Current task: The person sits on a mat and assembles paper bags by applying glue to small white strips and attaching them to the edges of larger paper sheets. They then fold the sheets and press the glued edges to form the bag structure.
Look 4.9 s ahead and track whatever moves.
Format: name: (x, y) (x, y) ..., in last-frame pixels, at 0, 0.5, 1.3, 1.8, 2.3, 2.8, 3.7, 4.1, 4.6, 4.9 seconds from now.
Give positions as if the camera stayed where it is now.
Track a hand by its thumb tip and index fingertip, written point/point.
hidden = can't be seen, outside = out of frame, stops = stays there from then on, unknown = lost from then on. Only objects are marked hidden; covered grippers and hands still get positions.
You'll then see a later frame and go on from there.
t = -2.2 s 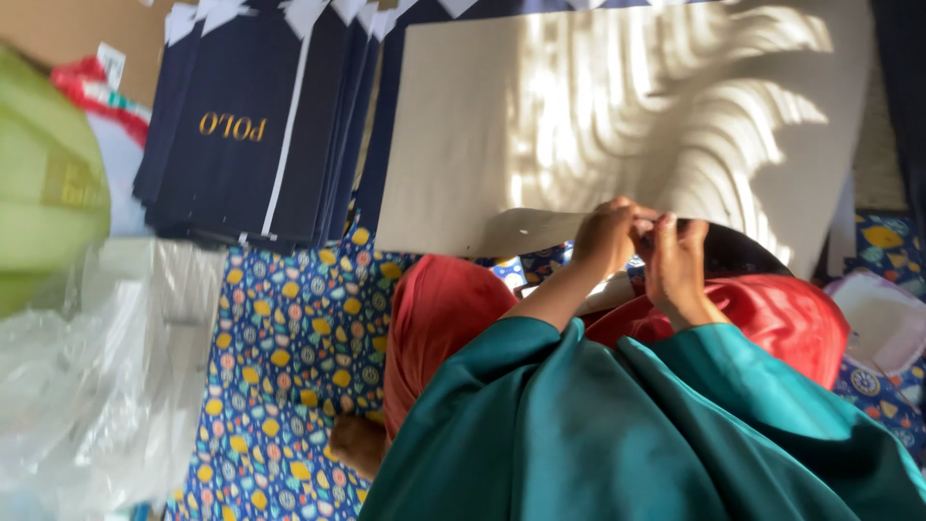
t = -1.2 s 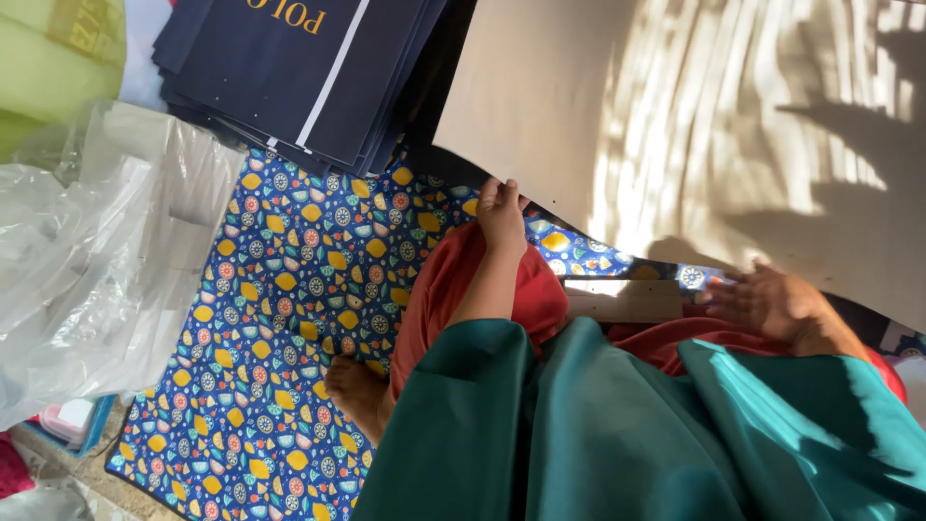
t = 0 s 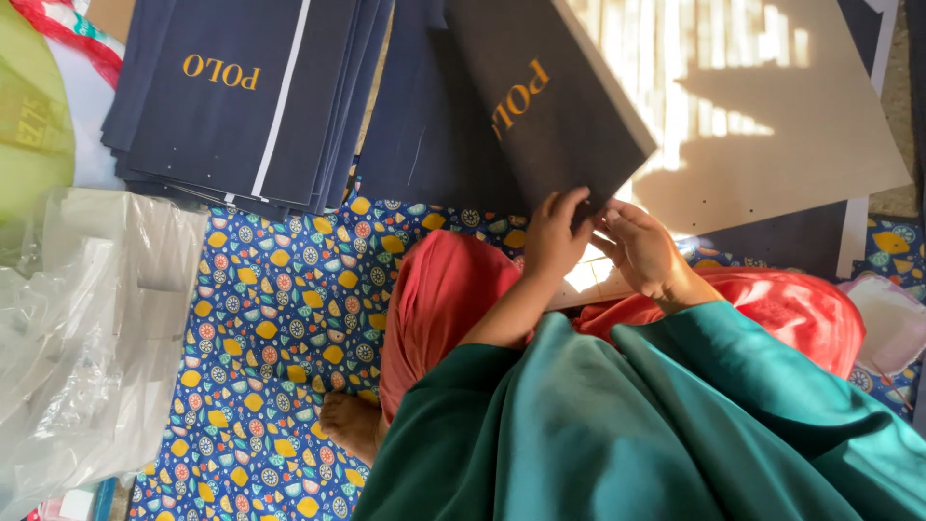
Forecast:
large paper bag sheet, beige inside and navy POLO outside: (666, 101) (620, 141) stops
small white cardboard strip: hidden hidden hidden hidden (619, 267) (706, 254) (601, 265) (599, 260) (605, 251) (603, 249)
left hand: (590, 218)/(587, 188) (574, 218)/(577, 208) (583, 293)/(588, 242) (584, 294)/(596, 251) (582, 297)/(594, 257) (583, 294)/(595, 258) (591, 277)/(586, 259) (588, 270)/(587, 259) (605, 266)/(589, 258) (590, 263)/(583, 259)
right hand: (607, 215)/(595, 203) (634, 274)/(647, 248) (637, 258)/(641, 246) (628, 265)/(635, 253) (633, 265)/(636, 264) (759, 255)/(758, 251) (716, 238)/(717, 233) (694, 252)/(694, 246) (670, 273)/(670, 262) (663, 267)/(657, 260)

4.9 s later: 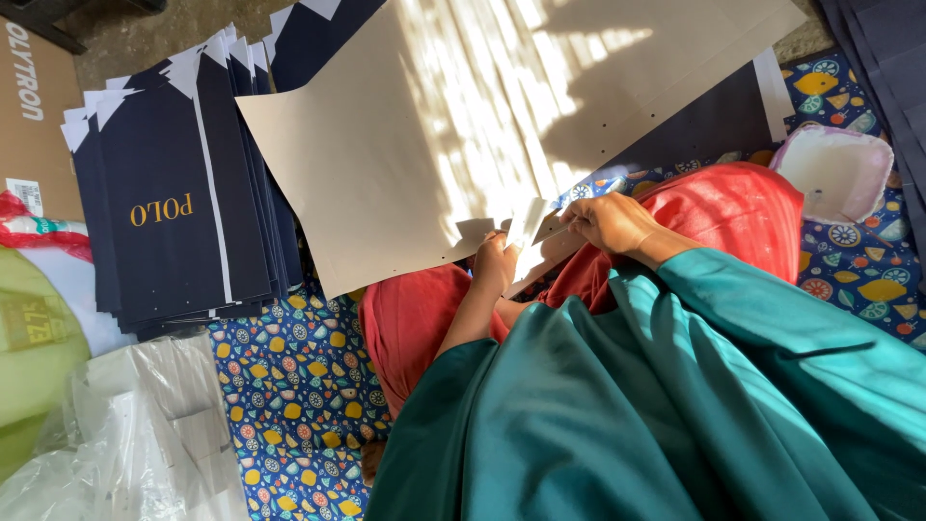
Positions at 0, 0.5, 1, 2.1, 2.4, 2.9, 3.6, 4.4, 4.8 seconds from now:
small white cardboard strip: (525, 227) (520, 236) (561, 231) (573, 242) (572, 242) (573, 241) (571, 241) (581, 240) (594, 241)
small white cardboard strip: (511, 227) (530, 225) (551, 224) (558, 230) (557, 230) (557, 229) (557, 230) (545, 222) (545, 222)
thin glue applicator stick: hidden hidden (852, 242) (854, 225) (851, 226) (849, 219) (843, 222) (844, 215) (850, 212)
left hand: (517, 246)/(513, 243) (510, 250)/(510, 237) (575, 269)/(553, 235) (572, 273)/(565, 249) (571, 273)/(563, 249) (571, 273)/(562, 248) (572, 271)/(563, 248) (575, 269)/(568, 244) (577, 265)/(575, 248)
right hand: (572, 225)/(567, 221) (634, 227)/(628, 206) (847, 249)/(885, 250) (875, 227)/(864, 217) (873, 226)/(871, 215) (870, 214)/(876, 210) (857, 215)/(868, 227) (852, 199)/(865, 218) (885, 188)/(893, 216)

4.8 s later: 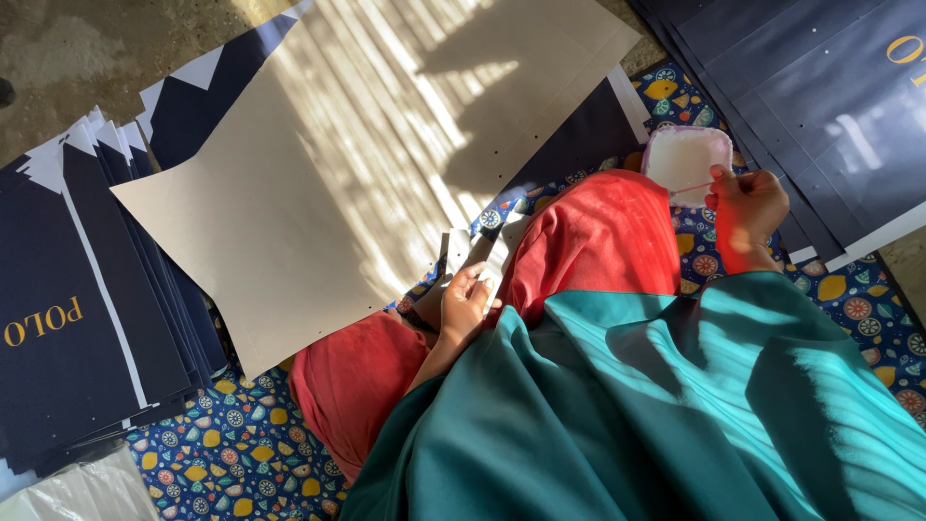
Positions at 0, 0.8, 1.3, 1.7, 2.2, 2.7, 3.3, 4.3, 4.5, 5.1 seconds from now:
small white cardboard strip: (499, 253) (449, 248) (404, 269) (400, 274) (411, 268) (452, 254) (464, 254) (354, 346) (285, 402) (278, 425)
thin glue applicator stick: (697, 187) (560, 223) (532, 215) (529, 204) (553, 211) (548, 240) (572, 217) (533, 225) (486, 275) (496, 223)
left hand: (488, 280)/(485, 263) (476, 271)/(471, 248) (472, 277)/(467, 244) (471, 279)/(465, 256) (470, 275)/(469, 256) (489, 276)/(486, 258) (493, 274)/(493, 261) (462, 280)/(460, 263) (446, 284)/(441, 266) (440, 291)/(435, 273)
right hand: (717, 162)/(728, 185) (591, 200)/(589, 202) (564, 201)/(563, 200) (553, 193)/(555, 197) (588, 199)/(587, 205) (577, 235)/(578, 234) (602, 227)/(604, 229) (578, 241)/(589, 245) (536, 278)/(533, 282) (549, 222)/(556, 236)

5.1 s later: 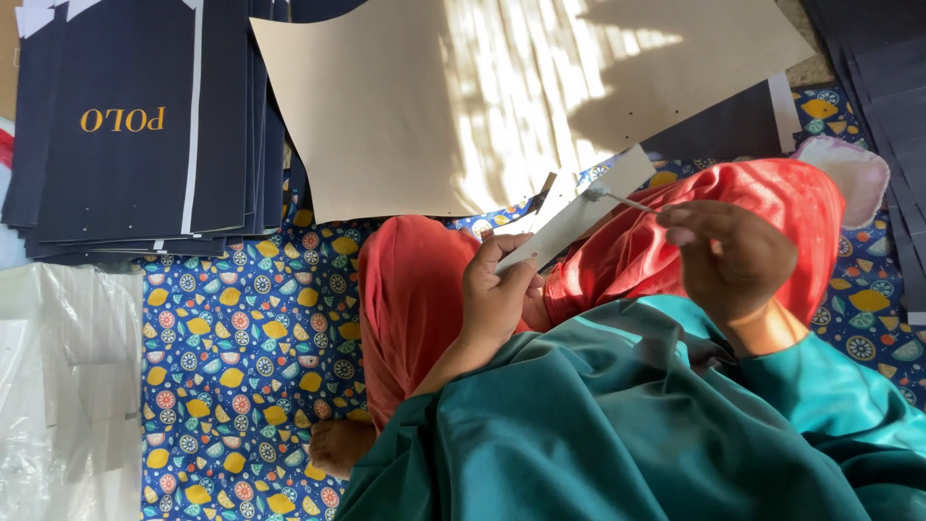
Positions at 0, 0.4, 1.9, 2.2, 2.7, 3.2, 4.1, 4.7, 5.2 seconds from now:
small white cardboard strip: (576, 211) (556, 207) (497, 173) (492, 196) stops
small white cardboard strip: (550, 198) (550, 198) (550, 198) (541, 207) (538, 165) (566, 172) (551, 169) (545, 178) (545, 181)
thin glue applicator stick: (634, 204) (631, 230) (650, 200) (634, 198) (652, 201) (620, 215) (636, 193) (630, 203) (635, 197)
left hand: (531, 260)/(532, 242) (522, 257)/(522, 237) (515, 191)/(492, 170) (538, 234)/(542, 231) (530, 195)/(536, 194) (565, 224)/(573, 207) (569, 227)/(564, 214) (555, 226)/(557, 211) (551, 228)/(555, 211)
right hand: (680, 222)/(705, 225) (660, 240)/(670, 239) (708, 196)/(710, 197) (696, 194)/(693, 198) (718, 199)/(715, 202) (670, 214)/(669, 216) (667, 211)/(665, 215) (648, 229)/(645, 227) (656, 213)/(652, 215)

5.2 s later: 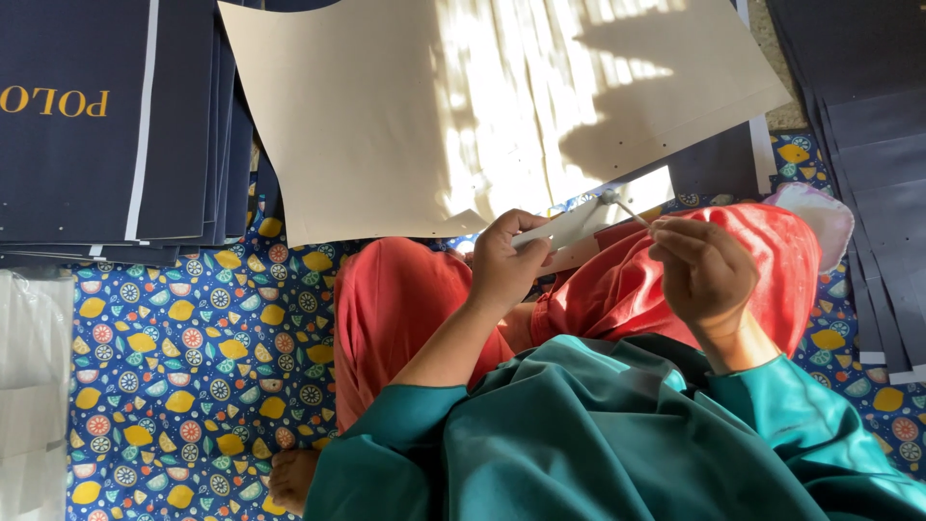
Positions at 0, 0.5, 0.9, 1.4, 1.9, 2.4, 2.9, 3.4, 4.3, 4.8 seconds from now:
small white cardboard strip: (593, 213) (591, 206) (592, 204) (582, 198) (579, 204) (589, 202) (590, 206) (586, 208) (593, 214) (572, 197)
thin glue applicator stick: (634, 216) (610, 236) (583, 244) (585, 242) (634, 196) (617, 231) (616, 235) (600, 245) (621, 236) (869, 179)
left hand: (543, 240)/(548, 223) (540, 238)/(541, 222) (542, 239)/(545, 223) (535, 235)/(536, 219) (540, 238)/(541, 226) (537, 239)/(539, 221) (540, 244)/(543, 223) (539, 242)/(541, 224) (543, 248)/(544, 227) (523, 230)/(522, 216)
right hand: (654, 234)/(649, 236) (649, 246)/(639, 246) (615, 255)/(610, 256) (626, 252)/(613, 262) (672, 208)/(664, 217) (655, 239)/(634, 247) (656, 246)/(639, 252) (644, 257)/(628, 262) (644, 244)/(638, 245) (895, 200)/(890, 195)

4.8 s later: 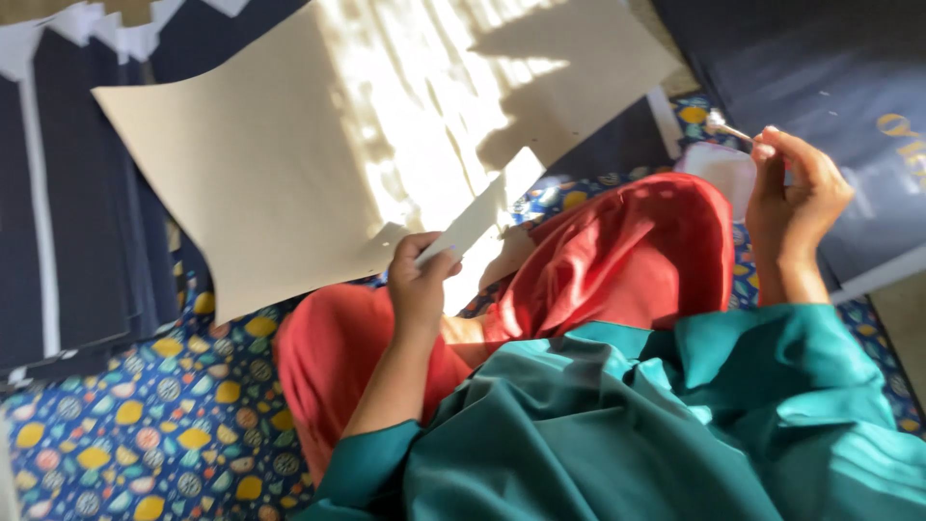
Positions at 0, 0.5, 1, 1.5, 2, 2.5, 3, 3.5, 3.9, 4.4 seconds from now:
large paper bag sheet, beige inside and navy POLO outside: (383, 145) (383, 145) (383, 145) (383, 145) (383, 145) (383, 145) (364, 150) (374, 150) stops
small white cardboard strip: (480, 213) (475, 214) (481, 216) (473, 182) (519, 143) (515, 166) (488, 209) (492, 205) (504, 204) (501, 202)
left hand: (445, 253)/(442, 240) (444, 250)/(441, 240) (447, 254)/(443, 244) (450, 230)/(444, 217) (484, 268)/(462, 244) (434, 264)/(410, 243) (477, 262)/(458, 232) (475, 259)/(459, 228) stops
right hand: (765, 149)/(760, 145) (736, 225)/(752, 216) (577, 168)/(572, 150) (458, 238)/(447, 233) (484, 199)/(491, 179) (548, 186)/(550, 158) (523, 207)/(515, 184) (528, 199)/(529, 163) (539, 195)/(546, 172) (540, 193)/(545, 170)

